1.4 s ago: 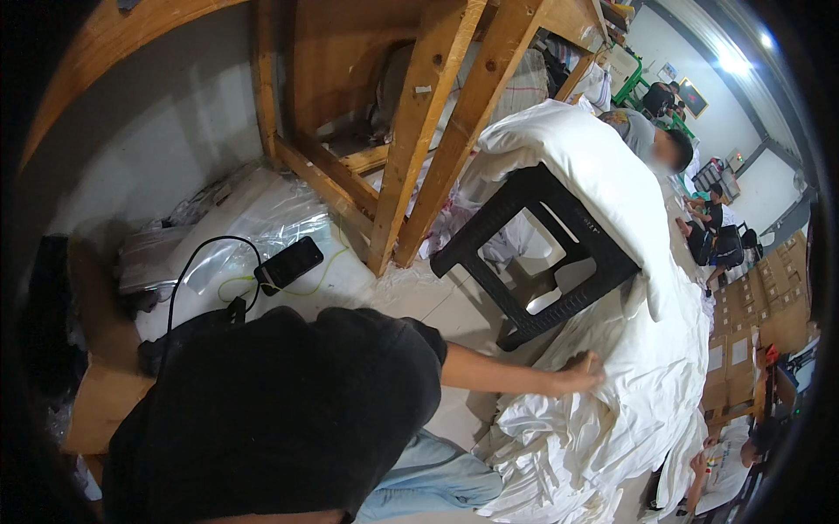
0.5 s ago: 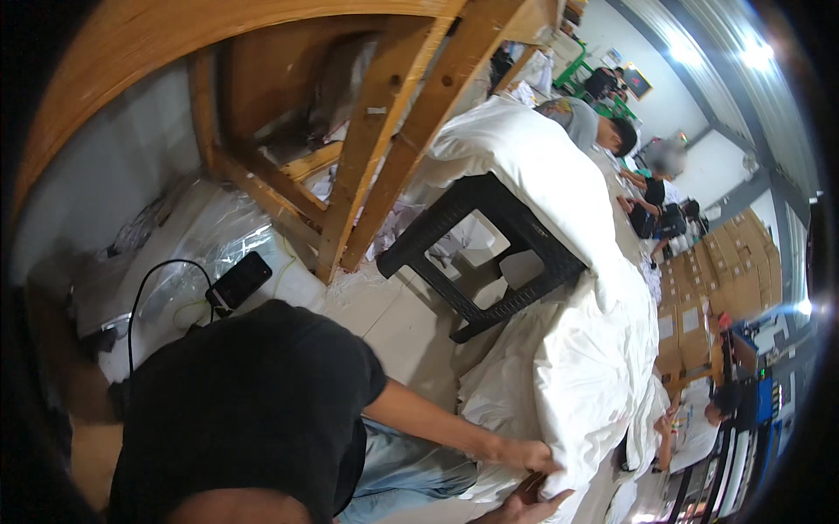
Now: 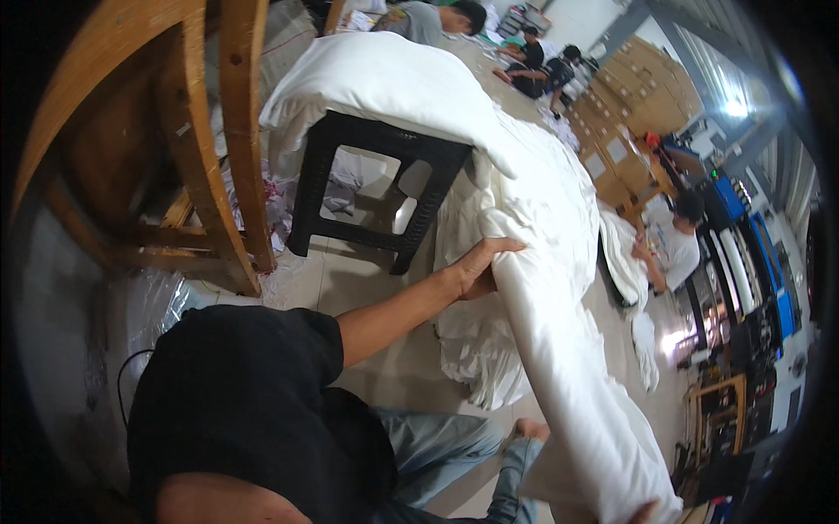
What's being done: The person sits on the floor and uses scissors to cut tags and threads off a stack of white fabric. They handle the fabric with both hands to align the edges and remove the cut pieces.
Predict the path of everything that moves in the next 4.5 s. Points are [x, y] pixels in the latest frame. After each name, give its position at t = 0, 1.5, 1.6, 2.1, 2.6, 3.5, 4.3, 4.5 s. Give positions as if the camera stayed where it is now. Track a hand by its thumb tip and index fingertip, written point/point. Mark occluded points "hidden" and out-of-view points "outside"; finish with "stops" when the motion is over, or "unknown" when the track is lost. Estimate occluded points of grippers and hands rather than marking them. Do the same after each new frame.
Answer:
stack of white T-shirts: [570, 380] [450, 471] [441, 458] [439, 463] [455, 456] [446, 464] [455, 454] [452, 454]
left hand: [523, 240]/[535, 252] [493, 436]/[513, 414] [514, 429]/[513, 412] [514, 414]/[507, 413] [492, 453]/[508, 455] [516, 490]/[524, 483] [496, 497]/[507, 490] [503, 485]/[518, 479]
right hand: [627, 505]/[641, 495] [499, 480]/[515, 498] [515, 488]/[513, 492] outside [464, 518]/[467, 518] outside [503, 504]/[487, 506] [490, 501]/[480, 509]

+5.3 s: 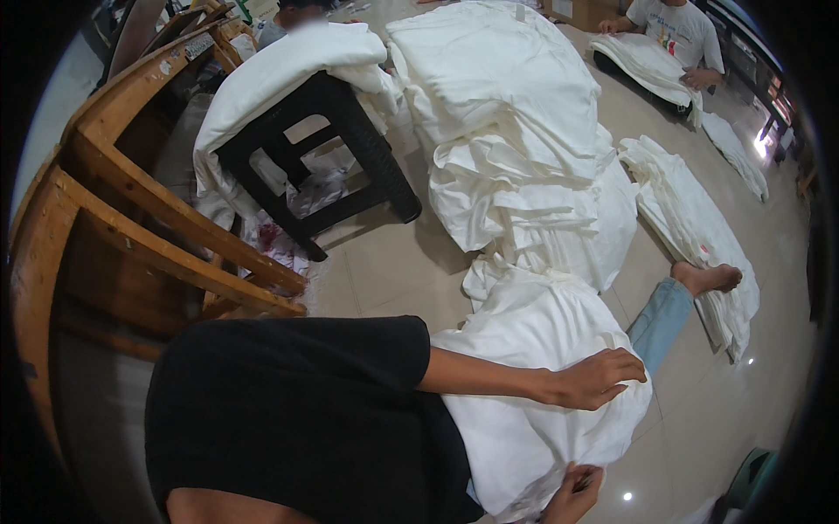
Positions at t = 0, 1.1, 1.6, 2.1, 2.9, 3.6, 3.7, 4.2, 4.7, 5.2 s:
small black thread scissors: [577, 485] [552, 474] [567, 471] [566, 464] [559, 468] [627, 455] [594, 459] [595, 443] [593, 438] [604, 437]
left hand: [621, 390]/[640, 382] [565, 440]/[578, 432] [576, 438]/[580, 432] [584, 441]/[585, 434] [587, 414]/[585, 407] [605, 370]/[621, 362] [630, 408]/[643, 401] [590, 411]/[606, 402] stops
right hand: [574, 464]/[577, 470] [579, 451]/[564, 460] [579, 455]/[569, 456] [581, 442]/[563, 453] [579, 446]/[562, 454] [627, 438]/[625, 444] [595, 447]/[596, 450] [599, 432]/[588, 440] [591, 425]/[585, 438] [608, 420]/[598, 430]

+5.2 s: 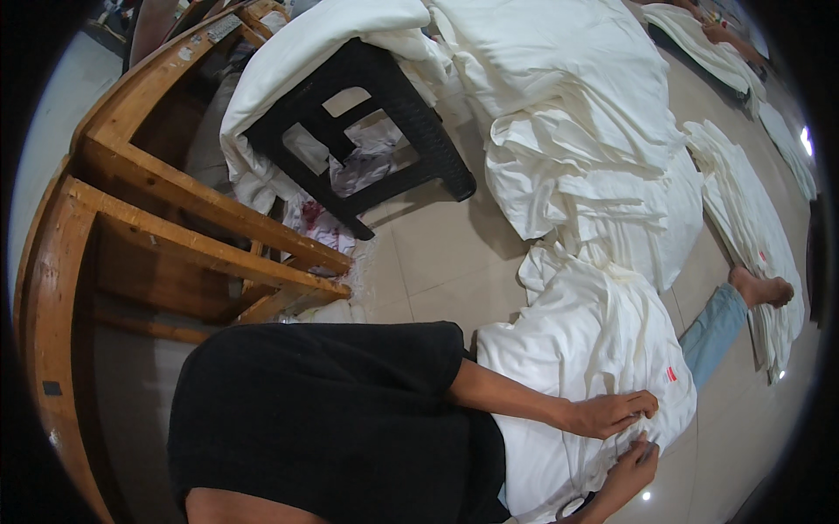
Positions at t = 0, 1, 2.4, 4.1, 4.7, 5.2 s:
small black thread scissors: [641, 456] [620, 454] [677, 442] [597, 499] [594, 488] [599, 480]
left hand: [630, 422]/[650, 415] [642, 424]/[639, 420] [684, 385]/[697, 376] [599, 442]/[609, 445] [607, 455]/[620, 446] [598, 453]/[615, 448]
right hand: [648, 440]/[636, 447] [636, 438]/[621, 449] [678, 422]/[678, 431] [611, 493]/[623, 483] [629, 467]/[610, 472] [606, 462]/[596, 466]

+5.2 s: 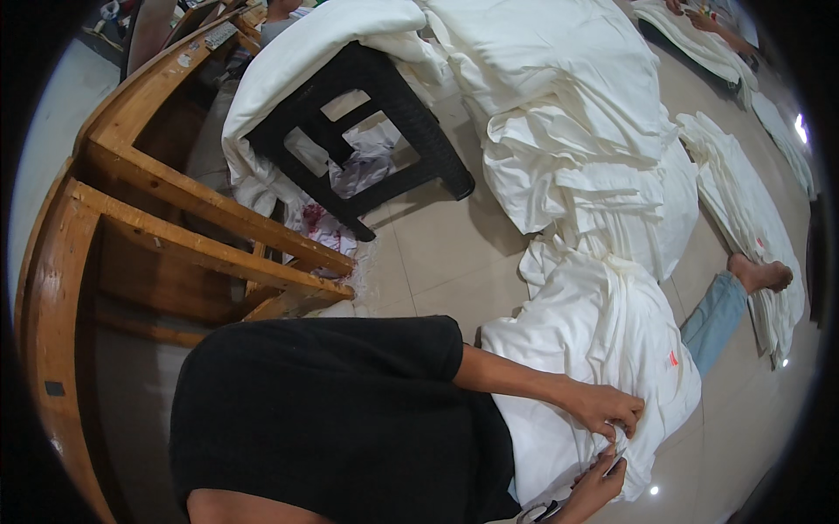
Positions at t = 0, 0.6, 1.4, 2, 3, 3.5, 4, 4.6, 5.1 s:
stack of white T-shirts: [587, 369] [589, 373] [589, 372] [590, 372] [587, 375] [585, 379] [598, 384] [603, 398] [598, 390]
small black thread scissors: [608, 469] [606, 467] [592, 472] [592, 469] [592, 495] [581, 486] [577, 489] [651, 456] [676, 422]
left hand: [606, 443]/[622, 437] [608, 446]/[625, 436] [619, 438]/[622, 434] [615, 433]/[622, 431] [509, 244]/[508, 256] unknown
right hand: [614, 451]/[604, 456] [624, 449]/[610, 456] [621, 449]/[602, 458] [618, 448]/[601, 456] [624, 476]/[609, 477] [629, 457]/[613, 460] [626, 455]/[610, 459] [691, 411]/[676, 424] [678, 406]/[675, 414]

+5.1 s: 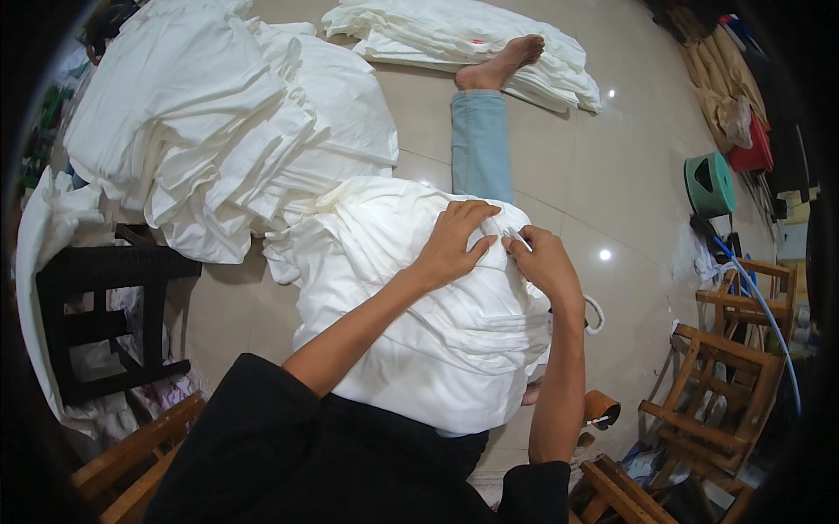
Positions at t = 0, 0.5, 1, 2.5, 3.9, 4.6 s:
small black thread scissors: [524, 252] [522, 240] [520, 245] [525, 277] hidden [537, 260]
left hand: [491, 241]/[498, 211] [491, 241]/[498, 213] [489, 240]/[498, 214] [507, 218]/[500, 216] [205, 314]/[201, 311] [495, 213]/[506, 207]
right hand: [509, 241]/[518, 245] [512, 226]/[519, 240] [507, 237]/[517, 254] [521, 240]/[514, 258] [538, 272]/[547, 257] [536, 261]/[537, 243]

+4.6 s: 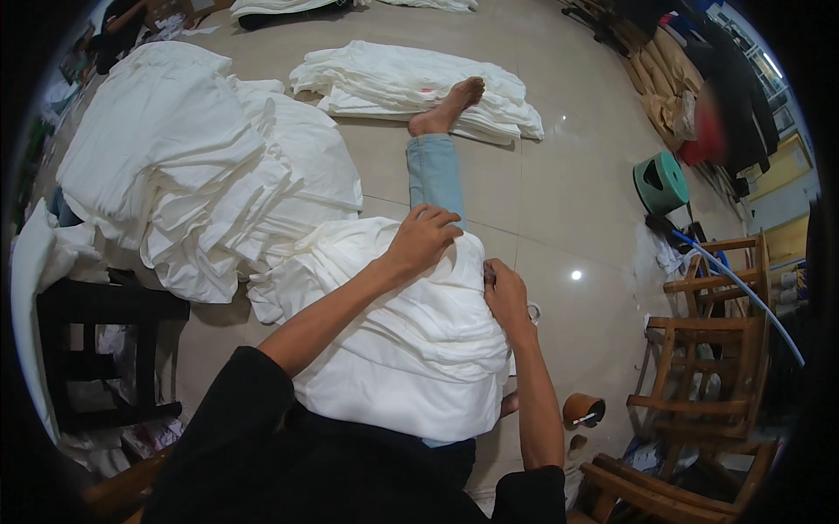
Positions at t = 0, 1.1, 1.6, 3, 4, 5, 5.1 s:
small black thread scissors: [492, 278] [478, 277] [472, 266] [484, 286] [478, 276] [474, 271] [485, 280]
left hand: [447, 241]/[456, 234] [455, 231]/[447, 231] [446, 245]/[444, 235] [464, 216]/[461, 216] [467, 212]/[453, 216] [452, 206]/[447, 215] [425, 198]/[429, 207]
right hand: [491, 278]/[489, 262] [465, 245]/[469, 251] [466, 248]/[469, 257] [474, 248]/[472, 257] [463, 241]/[464, 251] [467, 238]/[467, 250] [476, 240]/[478, 249]

